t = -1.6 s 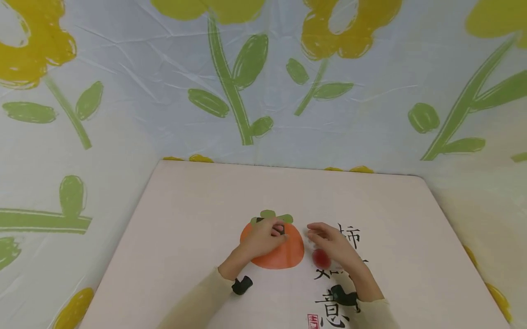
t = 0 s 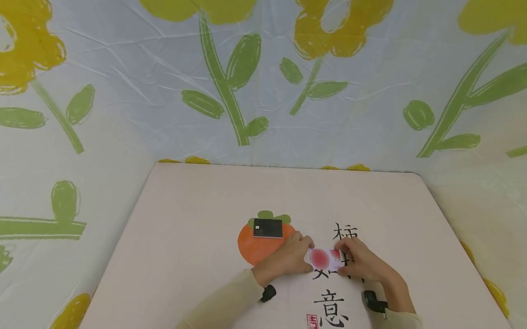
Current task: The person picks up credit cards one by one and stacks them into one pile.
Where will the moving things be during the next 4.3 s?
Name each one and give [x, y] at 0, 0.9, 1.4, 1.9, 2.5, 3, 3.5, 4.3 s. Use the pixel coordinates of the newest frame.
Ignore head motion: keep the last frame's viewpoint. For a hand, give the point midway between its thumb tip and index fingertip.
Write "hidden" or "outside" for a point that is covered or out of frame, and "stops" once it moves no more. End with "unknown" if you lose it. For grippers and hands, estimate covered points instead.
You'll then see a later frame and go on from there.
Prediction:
white credit card with red-pink spots: [326, 260] [326, 259] [323, 254] [309, 242] [281, 229] [266, 223] stops
left hand: [321, 259] [320, 253] [318, 249] [305, 235] [279, 223] [264, 218] stops
right hand: [344, 260] [345, 252] [344, 248] [331, 238] [305, 223] [290, 218] stops

